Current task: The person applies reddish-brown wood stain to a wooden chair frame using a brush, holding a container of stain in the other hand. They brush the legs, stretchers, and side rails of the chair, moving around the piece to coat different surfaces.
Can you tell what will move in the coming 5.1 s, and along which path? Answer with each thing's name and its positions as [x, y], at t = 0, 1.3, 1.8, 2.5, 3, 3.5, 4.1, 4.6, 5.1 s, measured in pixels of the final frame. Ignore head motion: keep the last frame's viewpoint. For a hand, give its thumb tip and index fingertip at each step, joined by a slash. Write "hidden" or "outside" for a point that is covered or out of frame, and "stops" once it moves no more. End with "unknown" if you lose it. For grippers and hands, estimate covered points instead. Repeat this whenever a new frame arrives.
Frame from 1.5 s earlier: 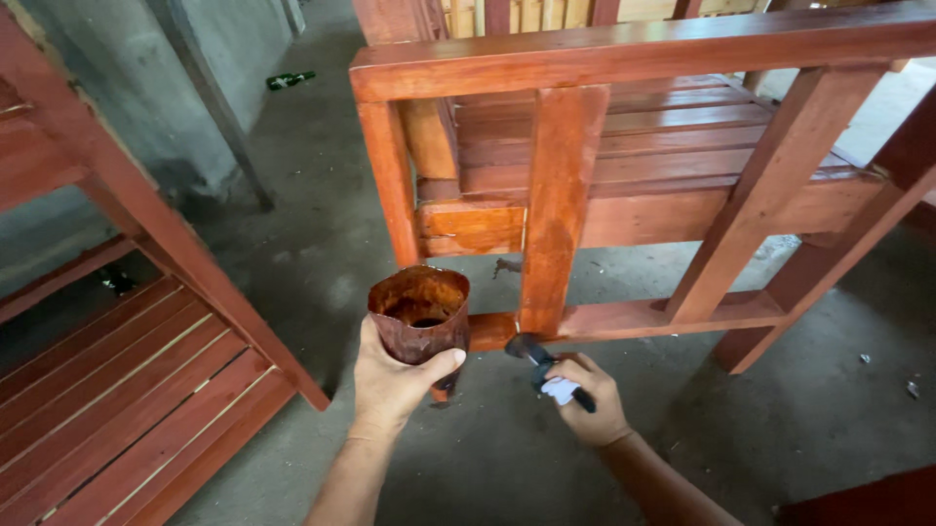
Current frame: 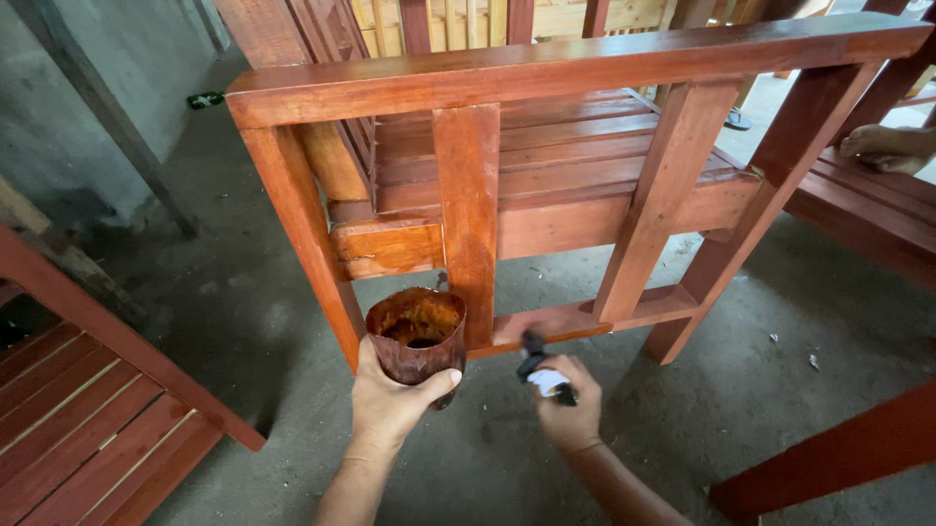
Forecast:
cut plastic stain container: [418, 343] [511, 322] [508, 319] [481, 331] [467, 323] [449, 339] [461, 372] [486, 360] [495, 340]
black paintbrush with white wrapping: [543, 373] [701, 333] [698, 334] [560, 376] [661, 353] [536, 363] [525, 343] [541, 358] [610, 289]
left hand: [453, 373]/[401, 330] [541, 357]/[494, 305] [538, 353]/[492, 301] [515, 368]/[465, 315] [499, 359]/[453, 314] [481, 373]/[433, 331] [488, 411]/[434, 334] [512, 406]/[479, 332] [518, 381]/[481, 312]
right hand: [538, 381]/[537, 369] [686, 334]/[700, 330] [681, 334]/[693, 329] [548, 389]/[557, 382] [649, 358]/[659, 353] [525, 374]/[532, 361] [536, 364]/[519, 351] [566, 377]/[537, 369] [605, 310]/[624, 294]

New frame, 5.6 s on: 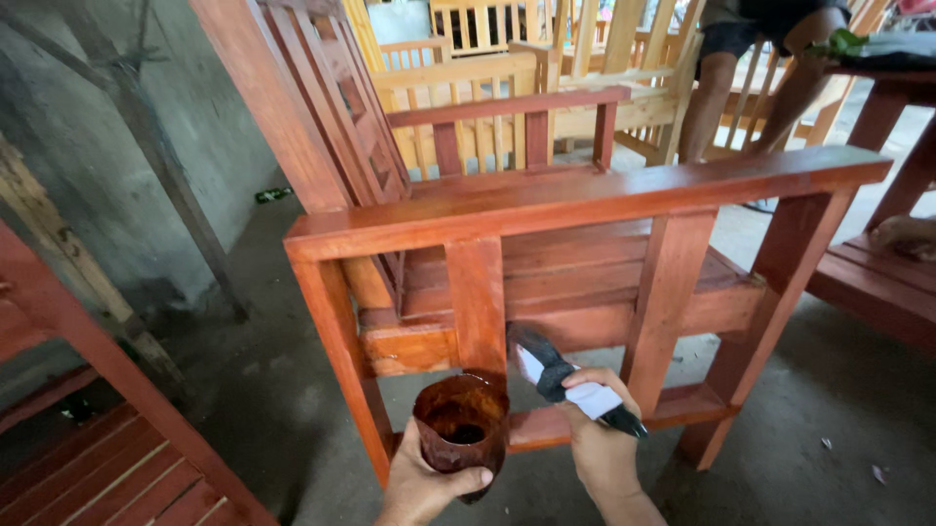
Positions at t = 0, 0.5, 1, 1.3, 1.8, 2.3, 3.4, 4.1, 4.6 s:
cut plastic stain container: [461, 428] [440, 390] [434, 398] [439, 406] [448, 415] [447, 417] [434, 425] stops
black paintbrush with white wrapping: [567, 383] [565, 297] [572, 361] [572, 394] [558, 443] [551, 423] [571, 427] [552, 447] [551, 464]
left hand: [488, 473]/[449, 400] [468, 437]/[430, 363] [460, 444]/[421, 371] [464, 452]/[429, 380] [473, 457]/[439, 389] [472, 462]/[437, 393] [458, 473]/[424, 402] stops
right hand: [561, 403]/[571, 390] [548, 317]/[565, 300] [561, 388]/[588, 372] [567, 411]/[589, 401] [554, 450]/[565, 440] [547, 432]/[554, 411] [563, 450]/[556, 425] [548, 455]/[555, 442] [544, 467]/[554, 450]

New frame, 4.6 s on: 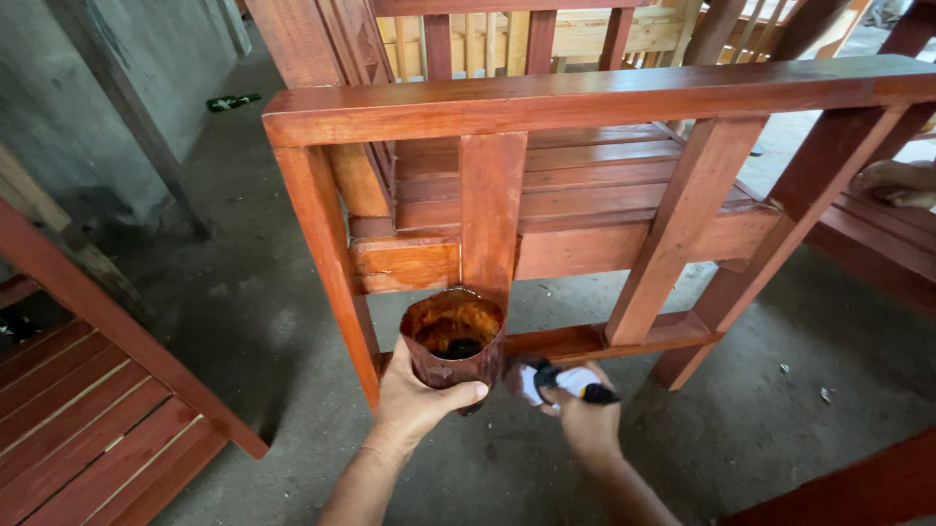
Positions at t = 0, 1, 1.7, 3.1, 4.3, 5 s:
cut plastic stain container: [453, 343] [475, 342] [465, 314] [493, 262] [483, 287] [469, 295]
black paintbrush with white wrapping: [556, 383] [591, 353] [583, 332] [617, 169] [644, 208] [619, 286]
left hand: [481, 389]/[439, 321] [504, 390]/[461, 310] [498, 367]/[452, 283] [526, 303]/[486, 233] [516, 330]/[475, 264] [505, 335]/[459, 266]
right hand: [549, 385]/[559, 370] [591, 374]/[583, 349] [592, 351]/[584, 321] [616, 207]/[626, 178] [627, 258]/[631, 242] [613, 327]/[615, 309]

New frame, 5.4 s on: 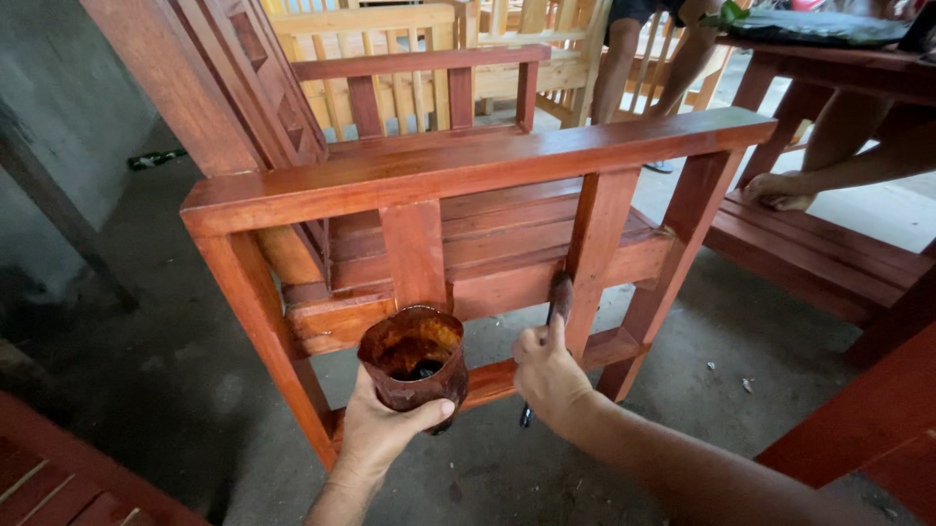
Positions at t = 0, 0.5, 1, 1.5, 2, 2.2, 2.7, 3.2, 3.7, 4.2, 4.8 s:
cut plastic stain container: [414, 364] [404, 372] [446, 364] [436, 375] [427, 380] [421, 382] [411, 382] [417, 382] [416, 386] [407, 388] [409, 388]
black paintbrush with white wrapping: [546, 345] [537, 396] [578, 358] [512, 350] [567, 322] [585, 331] [570, 350] [505, 365] [517, 364] [541, 361] [559, 362]
left hand: [448, 404]/[404, 340] [438, 410]/[390, 350] [476, 404]/[432, 339] [467, 416]/[418, 349] [458, 417]/[412, 354] [453, 415]/[403, 355] [442, 420]/[395, 358] [450, 421]/[402, 358] [446, 426]/[403, 361] [437, 427]/[395, 366] [441, 428]/[395, 363]
right hand: [539, 384]/[544, 365] [530, 426]/[528, 418] [570, 370]/[578, 360] [508, 366]/[514, 354] [559, 330]/[569, 321] [572, 337]/[587, 329] [545, 360]/[554, 345] [497, 383]/[503, 365] [507, 378]/[515, 362] [521, 373]/[533, 355] [545, 375]/[554, 359]

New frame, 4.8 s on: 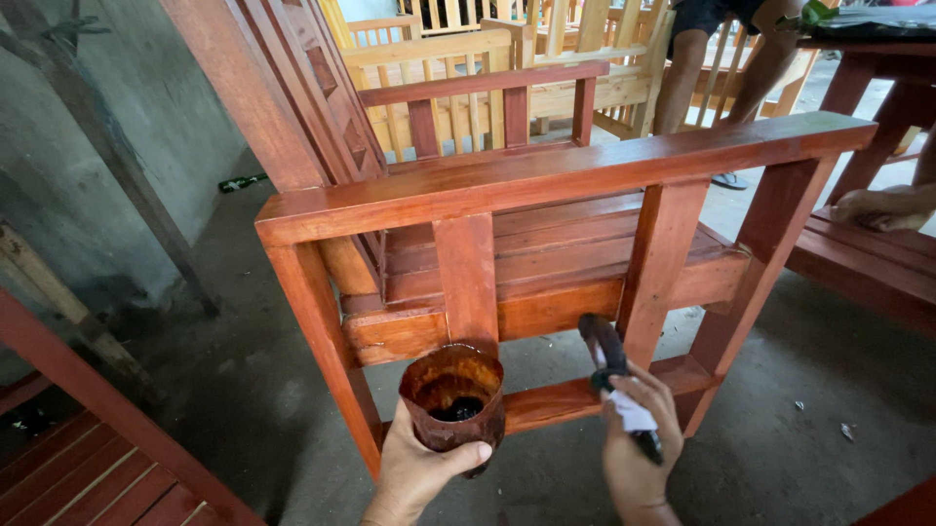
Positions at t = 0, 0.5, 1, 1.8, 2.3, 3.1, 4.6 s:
cut plastic stain container: [453, 402] [453, 398] [460, 395] [447, 397] [445, 385] [444, 385] [428, 389]
black paintbrush with white wrapping: [617, 384] [615, 376] [609, 370] [625, 330] [602, 340] [603, 370] [566, 383]
left hand: [486, 447]/[440, 375] [485, 441]/[438, 369] [490, 438]/[441, 367] [480, 443]/[433, 367] [474, 430]/[429, 359] [472, 428]/[428, 360] [458, 432]/[416, 363]
right hand: [601, 397]/[611, 380] [599, 392]/[609, 370] [595, 382]/[608, 366] [615, 341]/[622, 326] [592, 356]/[590, 343] [594, 388]/[596, 375] [561, 406]/[570, 387]

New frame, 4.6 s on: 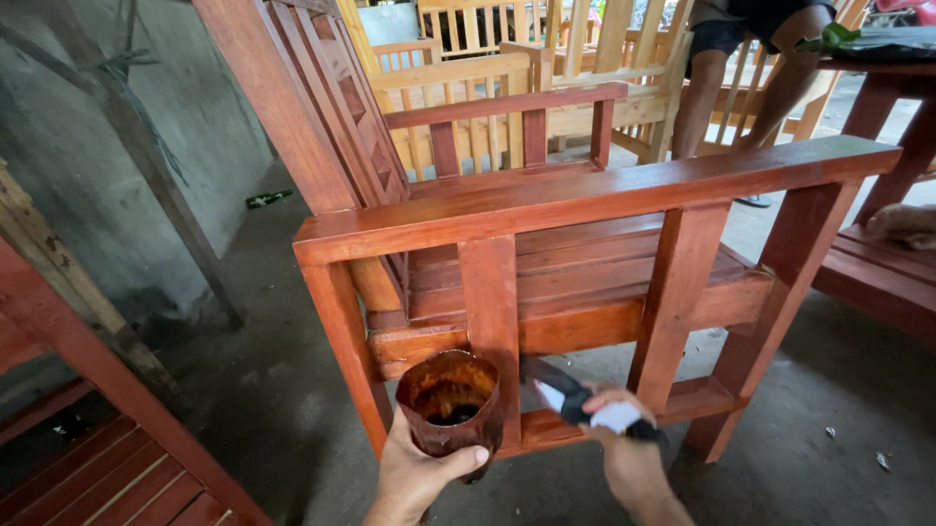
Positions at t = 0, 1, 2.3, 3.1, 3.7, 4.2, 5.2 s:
cut plastic stain container: [450, 408] [432, 398] [437, 413] [418, 413] [396, 413] [386, 389] [386, 387]
black paintbrush with white wrapping: [588, 405] [595, 380] [556, 436] [576, 463] [510, 461] [510, 354] [494, 446]
left hand: [481, 452]/[439, 381] [462, 436]/[421, 374] [469, 461]/[425, 389] [450, 462]/[409, 393] [425, 461]/[377, 387] [418, 439]/[374, 362] [417, 430]/[371, 360]
right hand: [583, 428]/[592, 409] [585, 402]/[608, 386] [547, 452]/[553, 437] [572, 470]/[580, 459] [533, 479]/[515, 475] [541, 376]/[513, 365] [501, 486]/[492, 472]

